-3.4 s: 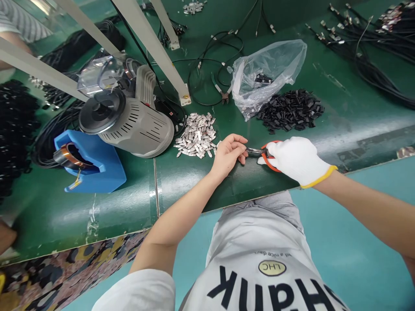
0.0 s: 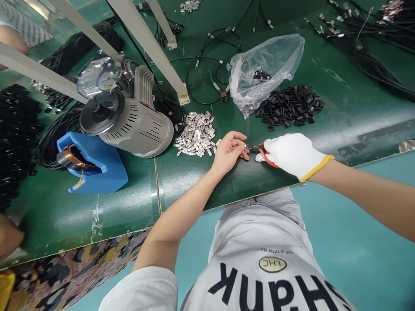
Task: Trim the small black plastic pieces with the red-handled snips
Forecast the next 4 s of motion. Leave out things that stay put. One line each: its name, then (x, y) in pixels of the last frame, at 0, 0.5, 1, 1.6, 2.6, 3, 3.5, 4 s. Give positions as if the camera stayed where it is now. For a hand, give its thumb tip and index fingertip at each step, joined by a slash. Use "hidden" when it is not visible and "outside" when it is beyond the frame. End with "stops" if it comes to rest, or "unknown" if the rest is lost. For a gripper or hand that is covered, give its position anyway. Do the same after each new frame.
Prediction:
small black and metal connector piece: (246, 147) (247, 147) (247, 146) (247, 145) (247, 143) (245, 140) stops
left hand: (249, 145)/(245, 140) (250, 145)/(245, 139) (248, 144)/(245, 139) (249, 144)/(245, 139) (249, 139)/(245, 147) (245, 136)/(244, 145) (243, 134)/(246, 145) (242, 137)/(240, 149)
right hand: (258, 156)/(275, 152) (259, 155)/(274, 150) (259, 155)/(275, 150) (258, 154)/(274, 149) (254, 156)/(271, 153) (250, 157)/(267, 161) (244, 155)/(254, 159) (242, 157)/(251, 160)

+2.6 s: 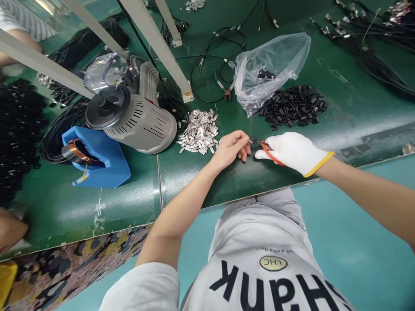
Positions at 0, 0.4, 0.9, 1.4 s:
right hand: (257, 154)/(274, 152) (253, 154)/(270, 159) (248, 153)/(257, 157) (245, 154)/(254, 158)

